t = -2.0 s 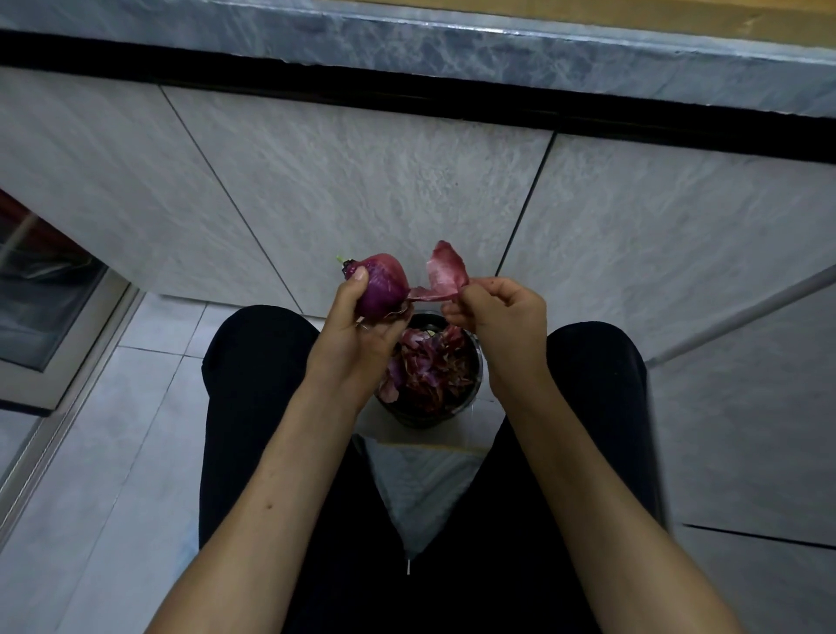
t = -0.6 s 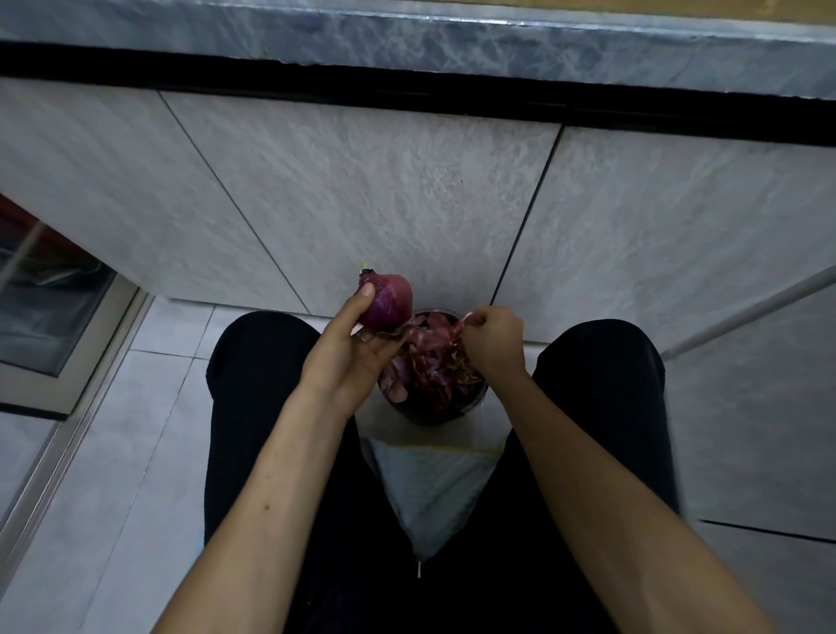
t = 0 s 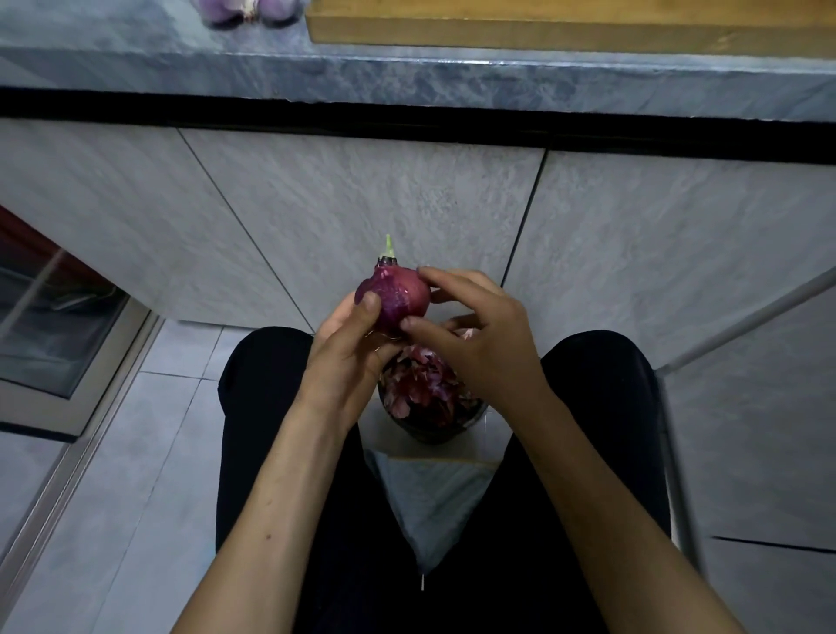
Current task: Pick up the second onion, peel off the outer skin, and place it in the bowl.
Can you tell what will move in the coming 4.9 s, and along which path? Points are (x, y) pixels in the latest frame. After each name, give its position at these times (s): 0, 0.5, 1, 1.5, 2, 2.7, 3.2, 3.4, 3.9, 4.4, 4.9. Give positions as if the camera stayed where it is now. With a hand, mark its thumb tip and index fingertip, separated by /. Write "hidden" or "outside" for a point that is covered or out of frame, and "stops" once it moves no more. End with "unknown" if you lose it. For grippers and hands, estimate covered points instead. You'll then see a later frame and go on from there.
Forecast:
red onion with green sprout: (393, 297) (397, 296) (393, 305) (392, 318) (399, 312) (413, 318) (424, 340) (426, 341) (412, 340) (415, 345) (405, 337)
left hand: (389, 292)/(400, 285) (403, 302)/(389, 276) (404, 331)/(377, 271) (406, 348)/(378, 278) (447, 365)/(384, 273) (447, 363)/(378, 269) (466, 381)/(396, 286) (466, 377)/(397, 291) (452, 376)/(383, 298) (458, 391)/(388, 295) (440, 378)/(386, 288)
right hand: (407, 318)/(419, 268) (427, 310)/(431, 277) (435, 319)/(440, 307) (445, 332)/(442, 318) (442, 316)/(440, 315) (452, 329)/(453, 336) (472, 341)/(468, 345) (477, 341)/(473, 345) (442, 331)/(443, 303) (452, 335)/(450, 332) (446, 343)/(447, 338)

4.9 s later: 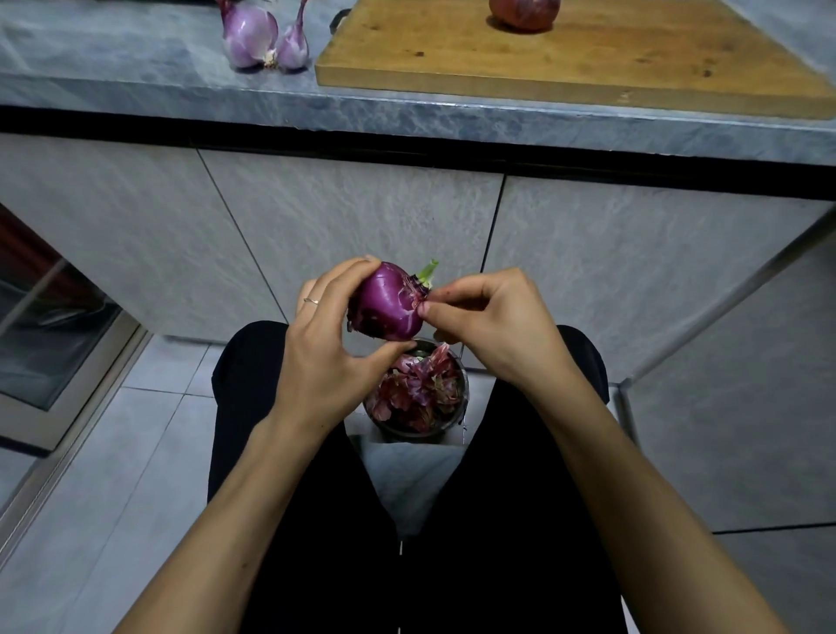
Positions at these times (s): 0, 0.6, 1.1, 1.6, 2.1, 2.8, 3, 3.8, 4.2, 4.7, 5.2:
red onion with green sprout: (388, 302) (394, 304) (392, 307) (397, 303) (382, 294) (372, 299) (357, 297) (384, 306) (390, 310) (396, 310) (387, 301)
thin purple onion skin strip: hidden hidden hidden (433, 288) (430, 286) (425, 295) (435, 320) hidden hidden hidden hidden
left hand: (416, 338)/(373, 262) (423, 335)/(370, 263) (423, 324)/(368, 283) (406, 315)/(379, 281) (387, 310)/(374, 285) (377, 309)/(358, 292) (357, 305)/(356, 291) (387, 319)/(383, 296) (394, 331)/(386, 287) (398, 331)/(391, 285) (395, 330)/(368, 280)
right hand: (420, 306)/(421, 303) (429, 310)/(428, 311) (434, 305)/(425, 304) (443, 294)/(440, 290) (439, 288)/(430, 287) (426, 293)/(415, 303) (438, 322)/(433, 332) (402, 299)/(406, 286) (418, 306)/(414, 304) (428, 308)/(428, 315) (412, 291)/(418, 295)

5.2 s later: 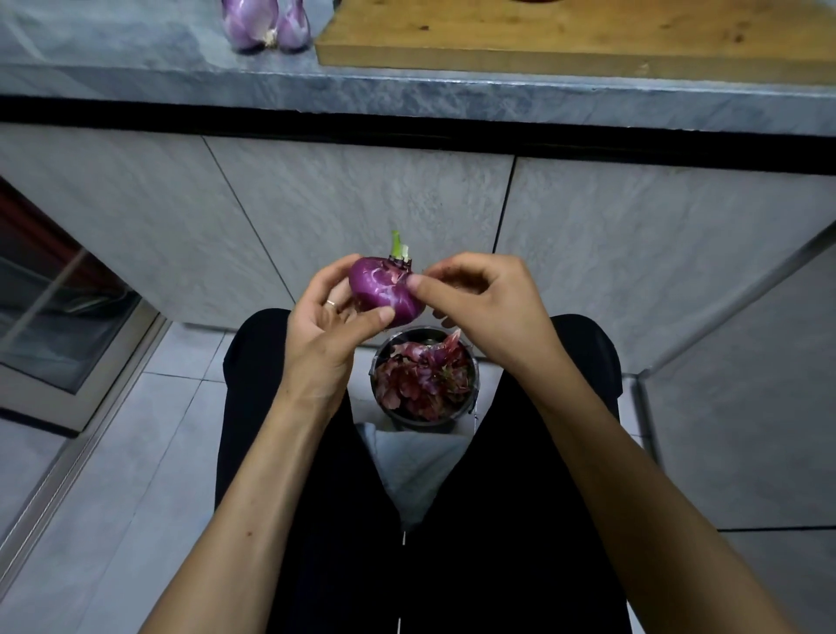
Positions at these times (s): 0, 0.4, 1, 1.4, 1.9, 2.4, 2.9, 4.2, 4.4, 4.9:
red onion with green sprout: (387, 289) (383, 281) (395, 270) (403, 283) (405, 299) (396, 297) (404, 301) (385, 286) (394, 294) (404, 299)
small purple onion skin piece: hidden hidden hidden hidden hidden hidden (435, 290) (447, 296) (437, 314) hidden
left hand: (394, 318)/(368, 267) (405, 313)/(360, 250) (422, 297)/(388, 233) (427, 317)/(392, 240) (406, 324)/(396, 265) (407, 317)/(385, 264) (397, 304)/(387, 280) (391, 279)/(399, 284) (393, 292)/(405, 291) (394, 296)/(399, 281)
right hand: (411, 278)/(418, 282) (415, 279)/(415, 275) (433, 282)/(431, 287) (441, 291)/(441, 302) (451, 298)/(450, 303) (430, 288)/(426, 280) (443, 285)/(438, 292) (452, 292)/(451, 300) (442, 304)/(440, 312) (414, 296)/(411, 280)

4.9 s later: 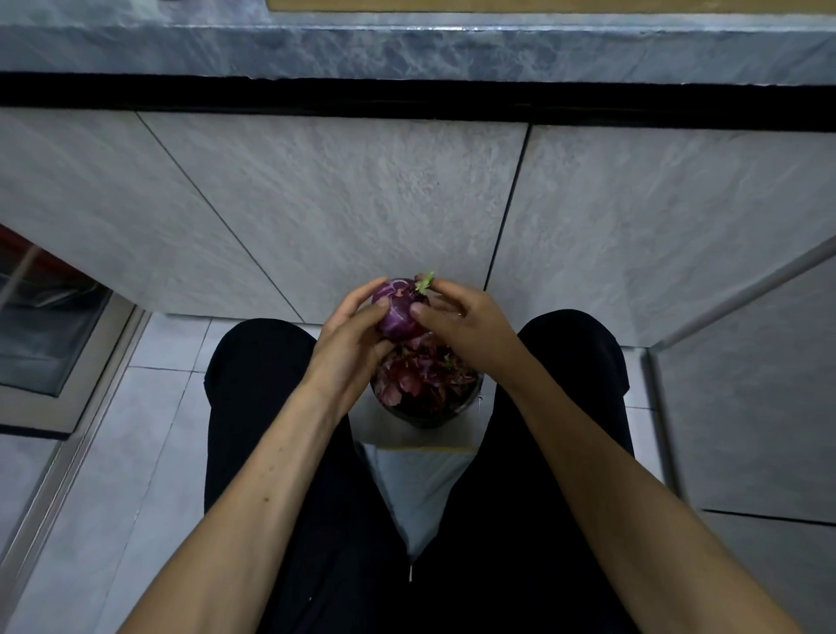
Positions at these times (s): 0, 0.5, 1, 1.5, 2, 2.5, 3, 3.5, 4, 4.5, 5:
red onion with green sprout: (400, 309) (403, 305) (387, 312) (400, 303) (401, 295) (344, 271) (354, 269) (352, 255) (368, 281) (366, 286) (378, 287)
left hand: (389, 306)/(393, 285) (406, 309)/(389, 280) (402, 337)/(377, 280) (382, 311)/(371, 285) (380, 294)/(376, 294) (335, 279)/(337, 262) (339, 265)/(346, 259) (331, 253)/(344, 248) (341, 288)/(336, 250) (354, 294)/(338, 254) (375, 294)/(343, 265)
right hand: (411, 307)/(407, 287) (417, 314)/(422, 281) (417, 317)/(430, 333) (448, 299)/(426, 302) (418, 295)/(409, 267) (350, 281)/(365, 240) (349, 274)/(369, 276) (373, 265)/(383, 227) (387, 275)/(411, 219) (400, 277)/(401, 246) (424, 277)/(423, 298)

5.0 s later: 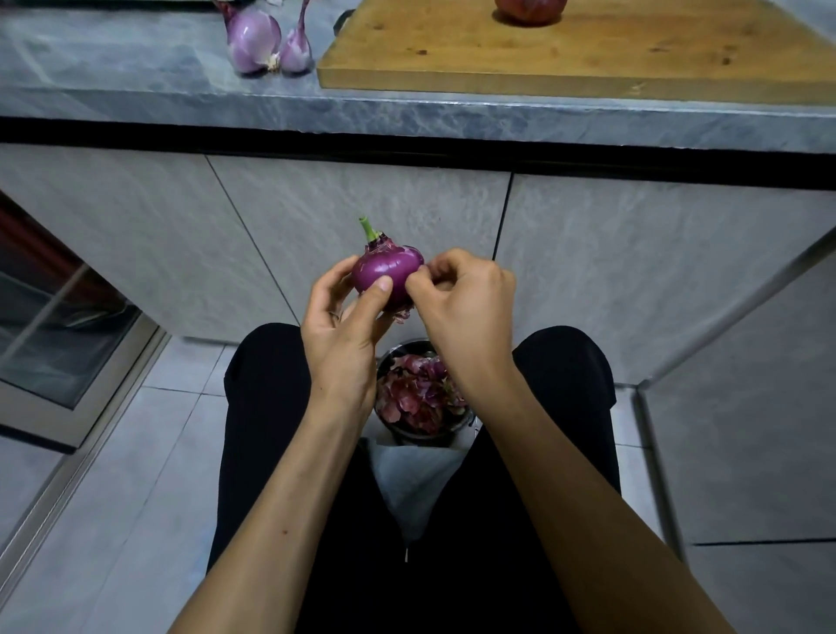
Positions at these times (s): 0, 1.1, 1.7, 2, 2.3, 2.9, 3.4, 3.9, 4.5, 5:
red onion with green sprout: (389, 276) (376, 277) (376, 289) (381, 306) (383, 318) (380, 301) (390, 251) (386, 266) (384, 281) (395, 302)
left hand: (387, 280)/(363, 259) (363, 277)/(368, 275) (363, 284)/(369, 285) (374, 301)/(378, 305) (375, 313)/(379, 317) (364, 296)/(379, 300) (370, 238)/(378, 248) (373, 261)/(367, 253) (375, 274)/(382, 277) (390, 296)/(381, 293)
right hand: (424, 269)/(423, 286) (409, 273)/(405, 273) (432, 323)/(439, 324) (445, 355)/(452, 355) (449, 364)/(447, 370) (427, 310)/(414, 293) (411, 269)/(422, 238) (425, 260)/(418, 264) (418, 293)/(417, 281) (432, 305)/(427, 306)

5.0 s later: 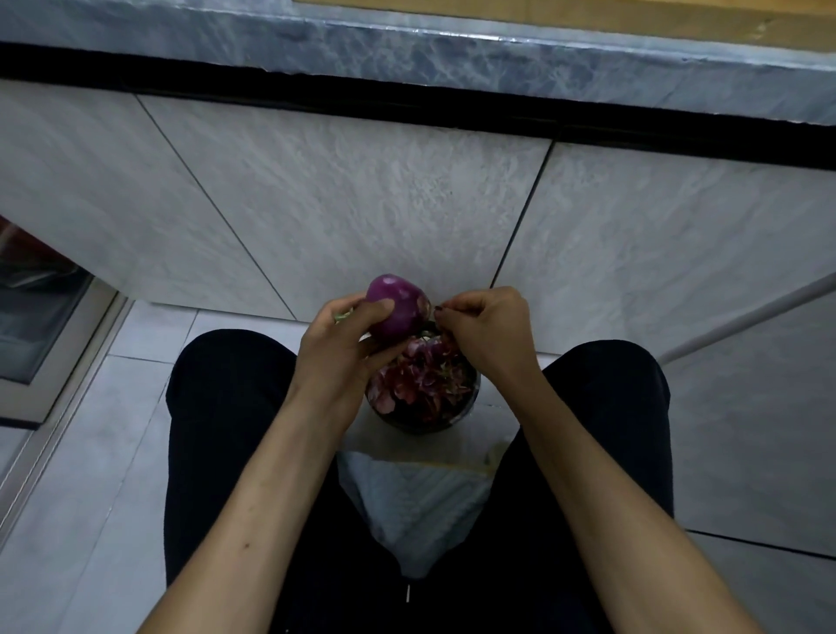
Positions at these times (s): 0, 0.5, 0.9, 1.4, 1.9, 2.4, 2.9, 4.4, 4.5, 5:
red onion with green sprout: (396, 309) (375, 333) (377, 322) (377, 331) (376, 340) (376, 345) (369, 336) outside outside outside
left hand: (391, 306)/(379, 297) (374, 332)/(364, 331) (375, 319)/(363, 314) (375, 326)/(367, 327) (377, 336)/(369, 340) (378, 340)/(367, 343) (368, 336)/(360, 333) outside outside outside
right hand: (441, 311)/(435, 311) (451, 300)/(449, 302) (454, 342)/(453, 356) (449, 349)/(445, 355) (454, 340)/(450, 341) (447, 356)/(447, 362) (427, 361)/(428, 356) outside outside outside

